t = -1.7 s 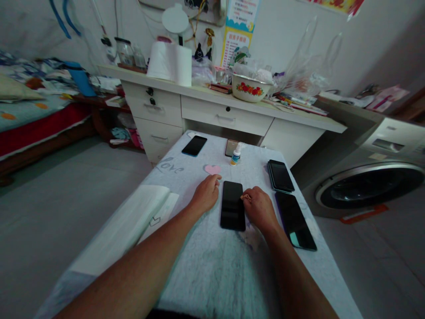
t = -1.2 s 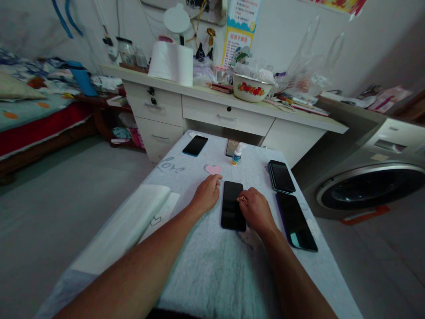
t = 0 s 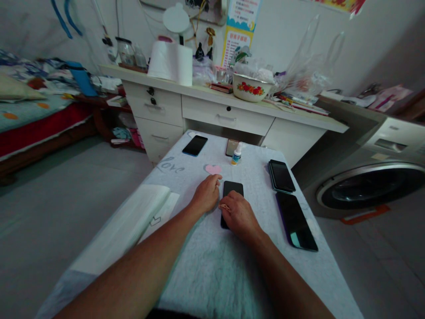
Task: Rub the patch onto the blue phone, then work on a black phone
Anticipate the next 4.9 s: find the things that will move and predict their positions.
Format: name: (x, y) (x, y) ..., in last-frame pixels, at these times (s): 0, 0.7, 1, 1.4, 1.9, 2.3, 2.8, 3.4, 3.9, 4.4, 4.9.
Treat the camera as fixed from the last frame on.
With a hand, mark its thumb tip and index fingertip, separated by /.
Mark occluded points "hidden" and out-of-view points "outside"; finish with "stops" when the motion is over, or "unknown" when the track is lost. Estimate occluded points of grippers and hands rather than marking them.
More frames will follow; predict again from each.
small beige patch: (225, 206) (235, 202) (243, 199) (246, 199) (240, 206) (228, 212) (232, 210) (247, 204) (245, 207) (234, 212) (227, 217)
right hand: (223, 206)/(220, 209) (235, 203)/(232, 204) (243, 201)/(239, 202) (246, 199)/(243, 201) (240, 206)/(236, 208) (227, 213)/(224, 215) (232, 212)/(227, 213) (245, 204)/(242, 206) (244, 208)/(240, 209) (233, 214)/(229, 215) (225, 217)/(222, 221)

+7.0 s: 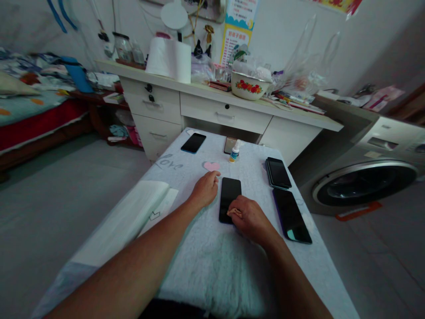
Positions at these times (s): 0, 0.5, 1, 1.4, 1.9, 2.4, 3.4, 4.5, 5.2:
small beige patch: (234, 211) (224, 215) (227, 217) (240, 213) (248, 210) (241, 215) (226, 218) (249, 215) (245, 218)
right hand: (233, 214)/(229, 216) (222, 216)/(220, 222) (228, 219)/(223, 223) (239, 215)/(234, 218) (248, 213)/(243, 215) (240, 218)/(235, 219) (226, 219)/(222, 225) (249, 218)/(244, 221) (243, 223)/(239, 225)

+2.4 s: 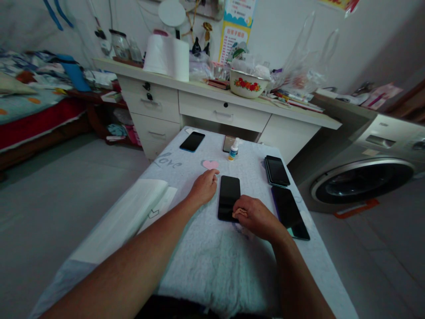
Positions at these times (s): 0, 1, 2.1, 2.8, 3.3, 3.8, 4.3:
small beige patch: (240, 212) (225, 216) (248, 212) (243, 215) (228, 216) (225, 214) (241, 208)
right hand: (239, 215)/(234, 217) (224, 217)/(221, 222) (247, 215)/(242, 219) (241, 220)/(237, 223) (227, 217)/(222, 221) (225, 215)/(219, 218) (240, 210)/(235, 213)

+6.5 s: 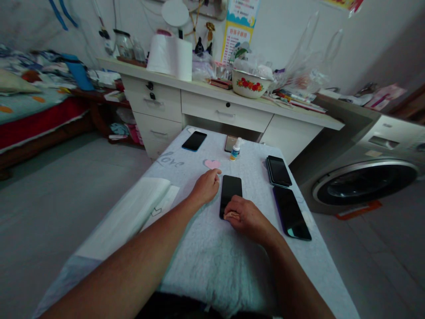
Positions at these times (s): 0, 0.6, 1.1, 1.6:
small beige patch: (232, 214) (224, 212) (234, 208) (246, 205)
right hand: (231, 217)/(225, 219) (222, 214)/(218, 216) (233, 210)/(230, 210) (244, 207)/(242, 209)

